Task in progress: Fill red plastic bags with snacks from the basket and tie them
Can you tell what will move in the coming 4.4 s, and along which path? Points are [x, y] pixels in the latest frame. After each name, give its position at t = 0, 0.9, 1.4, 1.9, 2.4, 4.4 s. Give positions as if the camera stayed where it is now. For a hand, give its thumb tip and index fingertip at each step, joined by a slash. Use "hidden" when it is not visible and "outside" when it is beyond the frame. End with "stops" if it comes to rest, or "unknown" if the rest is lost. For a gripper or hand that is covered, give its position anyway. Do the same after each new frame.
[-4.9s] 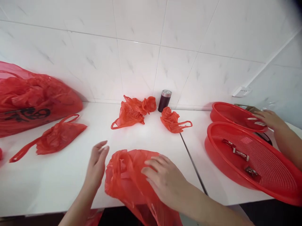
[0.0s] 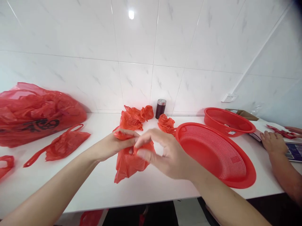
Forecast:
red plastic bag: [132, 158] [136, 167] [135, 168] [141, 160] [137, 159] [69, 146]
red plastic bag: [166, 124] [166, 124] [166, 124] [166, 124] [166, 124] [148, 125]
left hand: [142, 139]/[139, 149] [127, 151]/[135, 142] [125, 154]/[128, 155] [127, 150]/[131, 147] [118, 149]/[122, 154] [116, 142]/[117, 129]
right hand: [140, 147]/[137, 144] [141, 137]/[140, 141] [144, 147]/[140, 147] unknown

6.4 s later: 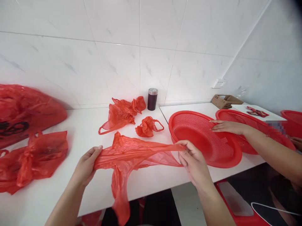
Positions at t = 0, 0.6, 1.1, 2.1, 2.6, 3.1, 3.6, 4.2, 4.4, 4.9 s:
red plastic bag: [132, 158] [146, 155] [136, 179] [146, 180] [149, 181] [166, 170] [150, 164] [143, 161] [144, 161] [136, 169]
handful of wrapped snacks: hidden hidden [203, 144] [190, 140] [194, 137] [203, 125] [177, 139] [144, 156] [144, 156] [141, 161]
small wrapped candy: hidden hidden hidden hidden hidden [193, 133] [193, 133] [184, 124] [182, 121] hidden
left hand: [105, 146]/[103, 151] [108, 166]/[109, 156] [105, 167]/[112, 160] [110, 167]/[104, 155] [117, 170]/[111, 156] [133, 157]/[125, 144] [136, 156]/[123, 141] [123, 163]/[116, 150] [120, 164]/[115, 150] [106, 166]/[109, 161]
right hand: [178, 147]/[176, 147] [185, 143]/[186, 152] [160, 183]/[153, 170] [181, 141]/[185, 133] [188, 136]/[189, 133] [195, 121]/[194, 120] unknown

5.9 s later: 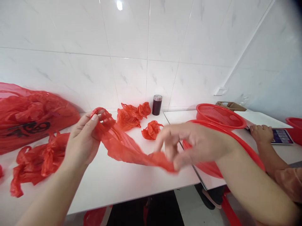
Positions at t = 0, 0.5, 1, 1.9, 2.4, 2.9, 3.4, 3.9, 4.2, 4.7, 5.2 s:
red plastic bag: [125, 148] [119, 159] [112, 168] [140, 175] [131, 156] [140, 160] [133, 167] [132, 166] [134, 168] [135, 165] [137, 164]
left hand: [98, 114]/[103, 113] [101, 113]/[102, 112] [86, 106]/[85, 103] [146, 156]/[149, 145] [138, 130]/[143, 136] [132, 148]/[139, 143] [127, 152]/[134, 149] [118, 152]/[122, 156] [120, 152]/[122, 158] [119, 158]/[120, 164] [121, 153]/[120, 148]
right hand: [166, 137]/[161, 132] [112, 157]/[120, 138] [128, 207]/[130, 188] [132, 131]/[130, 128] [143, 149]/[143, 148] [142, 141]/[136, 136] [154, 146]/[152, 152] [146, 151]/[141, 150] [151, 149]/[146, 146] [154, 149]/[151, 146] [155, 149]/[151, 146]

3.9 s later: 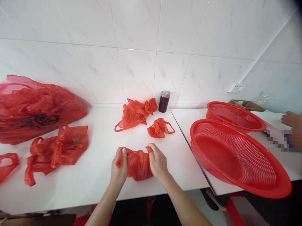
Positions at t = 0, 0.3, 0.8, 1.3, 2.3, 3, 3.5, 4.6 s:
red plastic bag: [70, 144] [70, 144] [70, 144] [70, 144] [64, 149] [51, 158] hidden hidden
red plastic bag: [138, 165] [140, 166] [141, 163] [143, 162] [75, 144] [58, 158] stops
red plastic bag: [159, 128] [159, 128] [159, 128] [159, 128] [159, 128] [159, 128] [148, 141] [147, 155]
tied red plastic bag: [42, 155] [42, 155] [42, 155] [42, 155] [38, 161] [31, 171] [31, 165] [31, 165]
left hand: [124, 150]/[128, 154] [126, 149]/[128, 155] [125, 155]/[126, 160] [127, 150]/[127, 145] [71, 134]/[67, 138] [54, 143]/[45, 142] [146, 145]/[142, 138] [143, 176]/[149, 184]
right hand: [153, 150]/[147, 149] [157, 148]/[152, 144] [161, 147]/[157, 144] [162, 148]/[157, 145] [157, 146]/[157, 147] [158, 145]/[158, 144] [156, 141]/[154, 141] [158, 156]/[158, 154]

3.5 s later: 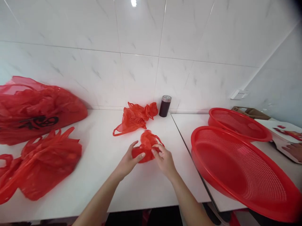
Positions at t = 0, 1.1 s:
red plastic bag: [147, 148] [145, 163]
left hand: [144, 152]/[141, 144] [139, 186]/[145, 196]
right hand: [155, 149]/[152, 148] [156, 165]/[156, 162]

